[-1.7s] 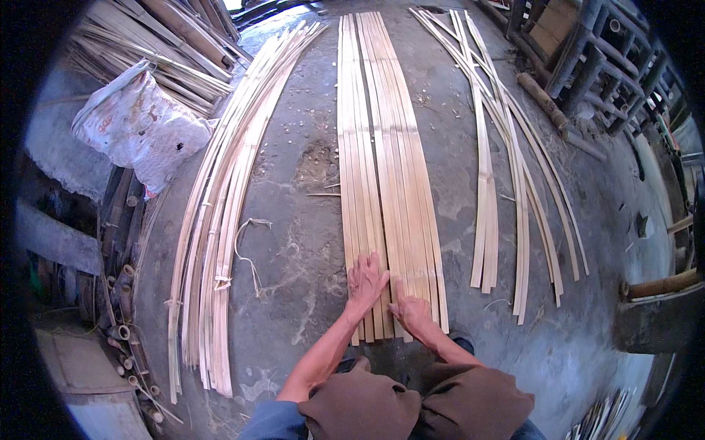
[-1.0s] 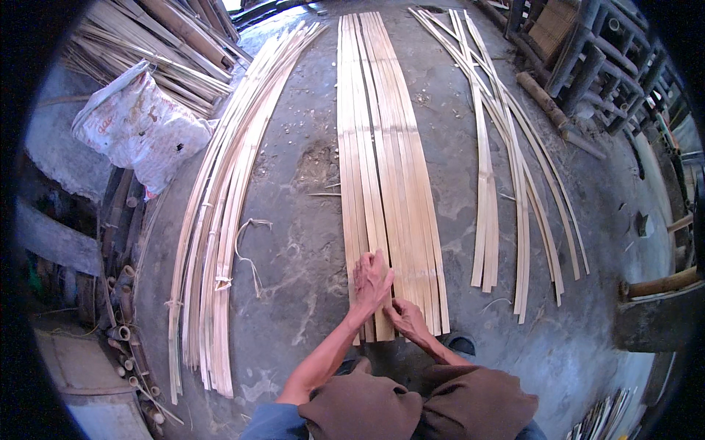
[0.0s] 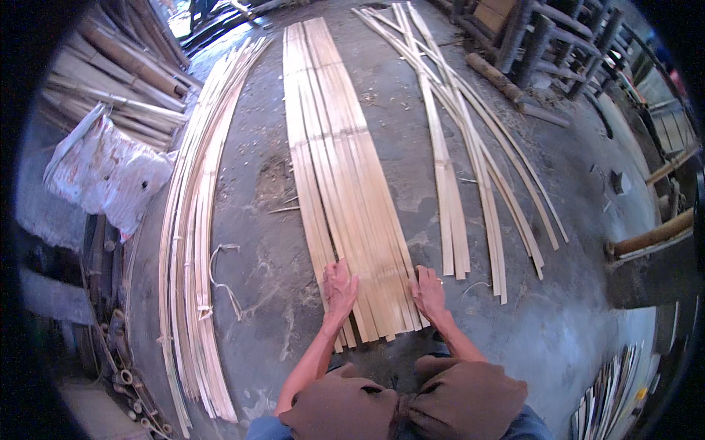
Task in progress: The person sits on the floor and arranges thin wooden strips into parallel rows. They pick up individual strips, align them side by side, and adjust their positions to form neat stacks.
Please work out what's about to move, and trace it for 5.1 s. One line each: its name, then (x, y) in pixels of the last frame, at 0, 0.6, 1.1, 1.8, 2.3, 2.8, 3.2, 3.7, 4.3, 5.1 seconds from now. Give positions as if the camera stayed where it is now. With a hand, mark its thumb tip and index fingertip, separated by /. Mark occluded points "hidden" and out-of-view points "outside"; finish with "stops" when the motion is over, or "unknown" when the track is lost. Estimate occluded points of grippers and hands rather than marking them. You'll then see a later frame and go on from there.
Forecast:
narrow bamboo strip: (378, 176) (437, 144) (490, 133) (525, 142) (513, 145) stops
wide bamboo strip: (371, 177) (371, 177) (371, 177) (371, 177) (371, 177) (388, 185) (452, 150) (445, 159) (438, 164) (438, 164)
pale bamboo strip: (363, 179) (363, 179) (363, 179) (363, 179) (363, 179) (363, 179) (363, 179) (363, 179) (370, 182) (492, 152)
left hand: (354, 278)/(342, 261) (330, 307)/(323, 293) (339, 305)/(334, 292) (390, 388)/(394, 372) (399, 381)/(405, 361) (397, 352)/(398, 333) (371, 344)/(369, 332) (352, 362)/(351, 355) stops
right hand: (410, 282)/(415, 269) (452, 249)/(450, 252) (525, 224)/(528, 217) (558, 207)/(559, 204) (445, 253)/(446, 246) (417, 259)/(417, 257) (462, 219)/(470, 204) (446, 216)/(449, 210) (386, 262)/(391, 244) (504, 202)/(509, 194)

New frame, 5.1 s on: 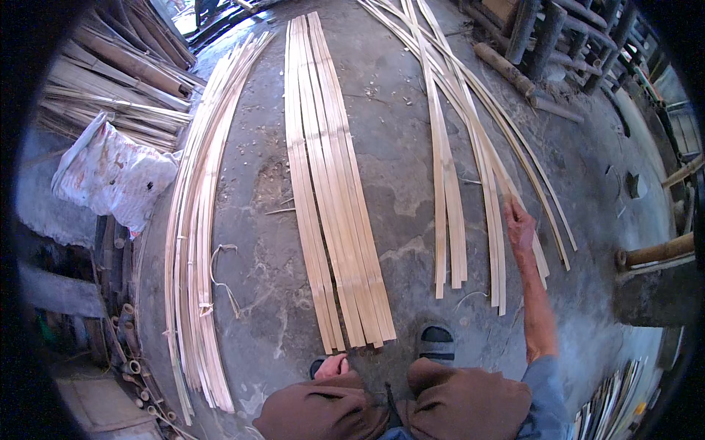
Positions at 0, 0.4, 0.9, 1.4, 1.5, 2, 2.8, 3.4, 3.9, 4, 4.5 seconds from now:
pale bamboo strip: (355, 181) (355, 181) (355, 181) (456, 150) (527, 123) (478, 155) (484, 174) stops
narrow bamboo strip: (347, 183) (347, 183) (347, 183) (347, 183) (347, 183) (347, 183) (347, 188) (452, 147) (524, 138) (530, 145) (521, 143)
right hand: (507, 205)/(513, 196) (520, 206)/(523, 204) (385, 260)/(388, 245) (466, 210)/(460, 216) (502, 198)/(496, 199) (490, 219)/(497, 211) (371, 270)/(377, 249) (480, 209)/(480, 206) (547, 191)/(551, 186) stops

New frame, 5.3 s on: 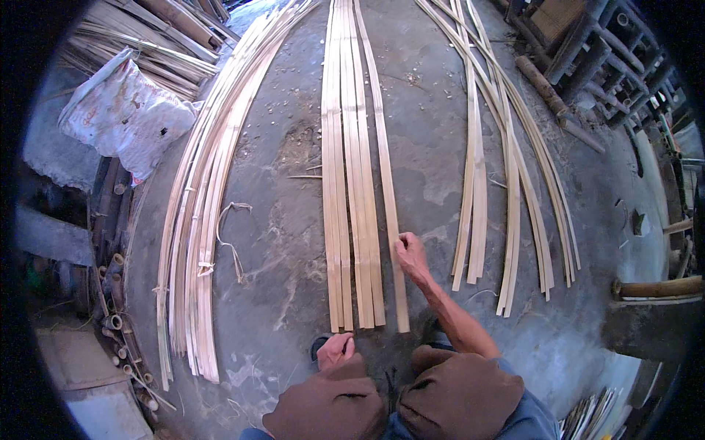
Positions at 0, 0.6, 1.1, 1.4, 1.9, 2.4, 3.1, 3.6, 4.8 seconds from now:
wide bamboo strip: (386, 165) (469, 151) (481, 151) (475, 150) (469, 156) stops
pale bamboo strip: (367, 163) (367, 163) (367, 163) (367, 163) (367, 163) (385, 159) (532, 162) (540, 172) (528, 174)
pale bamboo strip: (358, 163) (358, 163) (358, 163) (358, 163) (358, 163) (358, 163) (358, 163) (358, 163) (412, 154)
left hand: (352, 340)/(350, 334) (350, 340)/(348, 335) (348, 340)/(347, 335) (348, 340)/(346, 336) (349, 340)/(348, 335) (351, 340)/(349, 336) (347, 340)/(345, 336) (347, 340)/(346, 335) (365, 289)/(352, 272)
right hand: (396, 240)/(400, 236) (460, 216)/(471, 206) (466, 196)/(477, 189) (465, 198)/(476, 192) (419, 226)/(426, 211) (399, 236)/(397, 235) (540, 221)/(545, 215) (549, 224)/(555, 218) (425, 214)/(419, 220)

